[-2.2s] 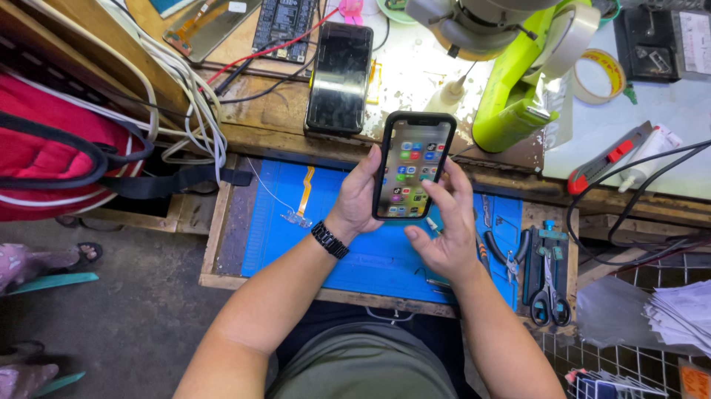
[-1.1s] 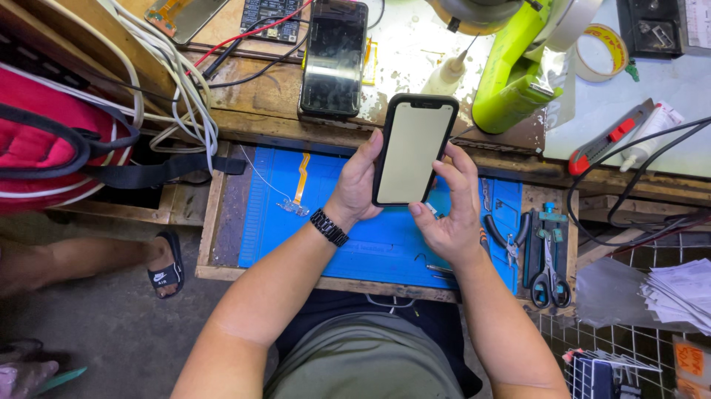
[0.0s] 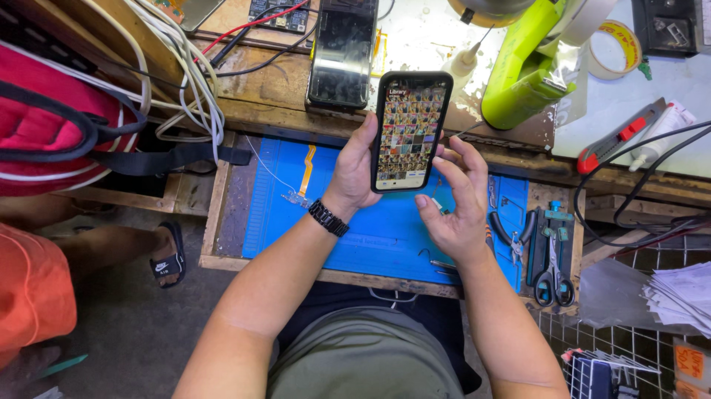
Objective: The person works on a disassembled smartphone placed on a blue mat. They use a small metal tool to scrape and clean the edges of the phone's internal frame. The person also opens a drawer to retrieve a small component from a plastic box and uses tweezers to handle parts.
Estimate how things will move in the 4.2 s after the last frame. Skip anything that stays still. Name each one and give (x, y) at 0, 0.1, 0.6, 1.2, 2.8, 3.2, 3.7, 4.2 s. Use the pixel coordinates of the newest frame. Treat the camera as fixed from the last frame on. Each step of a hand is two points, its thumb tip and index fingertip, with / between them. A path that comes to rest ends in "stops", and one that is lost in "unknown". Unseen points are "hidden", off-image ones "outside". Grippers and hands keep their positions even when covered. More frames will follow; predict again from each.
left hand: (367, 113)/(425, 114) (366, 111)/(423, 111) (359, 107)/(417, 105) (353, 108)/(413, 102) unknown
right hand: (415, 194)/(434, 161) (417, 194)/(434, 162) (400, 212)/(401, 192) (413, 201)/(427, 167) (447, 186)/(456, 169) (562, 224)/(565, 216) (540, 283)/(569, 268) (538, 272)/(568, 257)

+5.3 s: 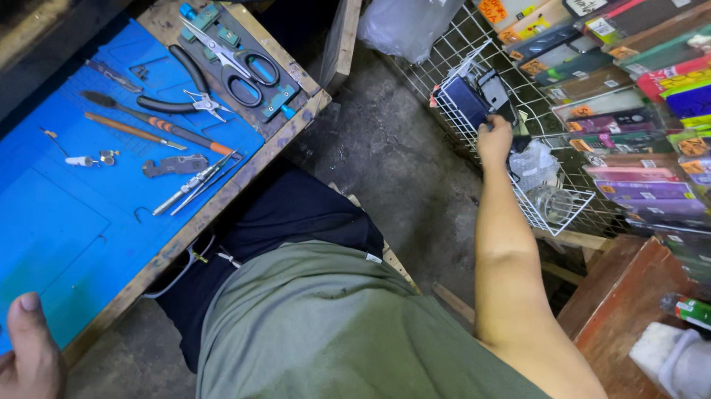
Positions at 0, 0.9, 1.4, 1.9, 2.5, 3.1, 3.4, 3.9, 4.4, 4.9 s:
dark blue phone body: (467, 103) (467, 103) (467, 103) (467, 103) (467, 103) (467, 103) (452, 101) (449, 107) hidden hidden
left hand: (32, 308)/(40, 295) (41, 323)/(12, 308) (52, 316)/(24, 302) (45, 309)/(15, 298) (53, 307)/(24, 294) (57, 301)/(29, 291) (68, 298)/(39, 287) (77, 293)/(50, 282) (85, 290)/(59, 280) (89, 288)/(63, 278)
right hand: (479, 119)/(486, 112) (475, 118)/(473, 114) (485, 117)/(482, 114) (492, 126)/(491, 130) (493, 119)/(497, 119) (463, 120)/(470, 102) (460, 123)/(468, 105) (460, 129)/(470, 122) (456, 135)/(469, 130) (468, 113)/(480, 109)

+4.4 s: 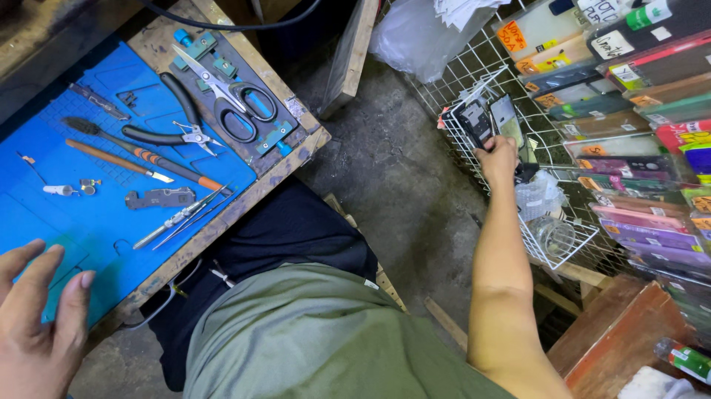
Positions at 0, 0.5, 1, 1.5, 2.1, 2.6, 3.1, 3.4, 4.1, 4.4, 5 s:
phone screen frame with silver backplate: hidden hidden hidden hidden (503, 118) (525, 136) (116, 264) outside outside outside outside
wooden-handled scraper knife: (118, 161) (118, 161) (118, 161) (118, 161) (118, 161) (118, 161) (118, 161) (118, 161) (118, 161) (118, 161) (94, 135)
left hand: (82, 281)/(58, 269) (86, 278)/(62, 267) (94, 278)/(72, 264) (96, 274)/(75, 259) (95, 274)/(75, 258) (85, 285)/(55, 266) outside outside (57, 298)/outside (52, 294)/(0, 260) (70, 279)/(27, 256)
right hand: (475, 151)/(489, 148) (491, 131)/(504, 128) (472, 145)/(486, 138) (481, 149)/(498, 132) (479, 156)/(503, 132) (539, 154)/(541, 146) (189, 255)/(151, 262) (67, 282)/(23, 272) (191, 202)/(167, 192) (183, 212)/(149, 199) (128, 163)/(106, 151)

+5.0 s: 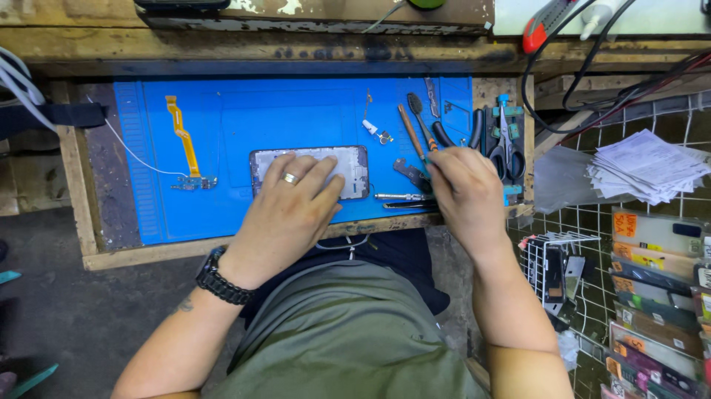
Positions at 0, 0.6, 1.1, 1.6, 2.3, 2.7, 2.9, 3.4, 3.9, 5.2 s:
wooden-handled scraper knife: (413, 135) (429, 179) (385, 189) (386, 185) (385, 182) (386, 183) (386, 180) (385, 179) (416, 176) (436, 285)
right hand: (431, 167)/(432, 153) (418, 174)/(425, 167) (380, 195)/(378, 180) (378, 192)/(376, 178) (376, 188)/(377, 172) (379, 190)/(378, 175) (378, 184)/(377, 169) (380, 185)/(379, 170) (394, 182)/(389, 169) (406, 279)/(413, 269)

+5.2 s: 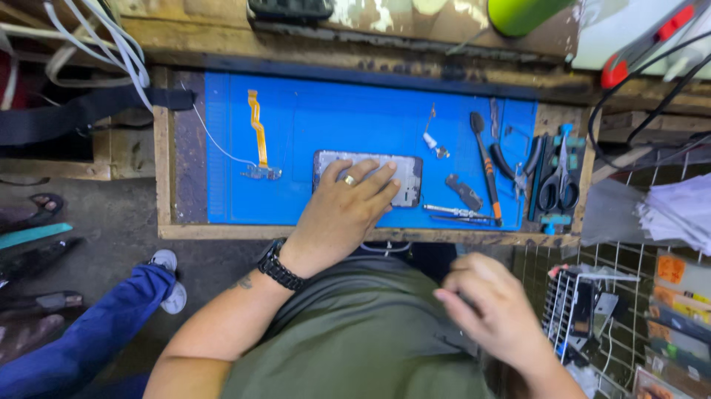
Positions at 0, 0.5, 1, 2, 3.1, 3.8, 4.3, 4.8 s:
wooden-handled scraper knife: (472, 303) (473, 231) (437, 206) (438, 189) (445, 184) (446, 184) (443, 181) (441, 180)
black and orange toothbrush: (488, 167) (488, 167) (488, 167) (488, 167) (469, 172) stops
right hand: (443, 293)/(451, 284) (464, 233)/(469, 215) (424, 197)/(427, 183) (427, 191)/(426, 174) (441, 192)/(433, 174) (443, 194)/(435, 178) (440, 189)/(432, 173) (439, 190)/(429, 174)

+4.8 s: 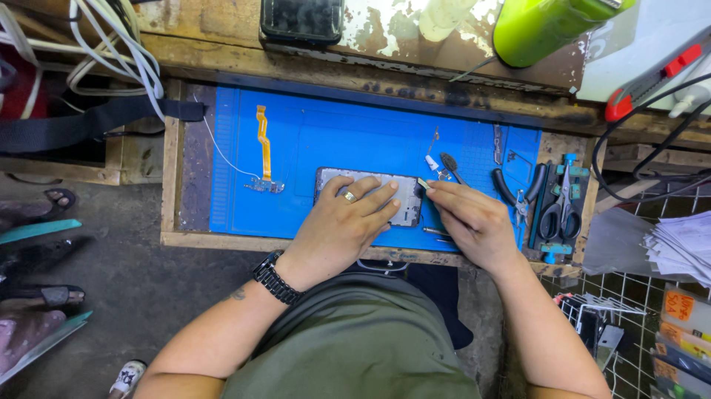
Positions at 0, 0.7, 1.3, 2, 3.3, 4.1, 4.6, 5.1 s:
wooden-handled scraper knife: (442, 199) (424, 173) (407, 178) (494, 302) (440, 199) (433, 193) (429, 192) (427, 194)
right hand: (440, 208)/(431, 192) (423, 195)/(413, 175) (403, 197)/(396, 176) (499, 331)/(484, 308) (438, 208)/(432, 192) (428, 201)/(420, 187) stops

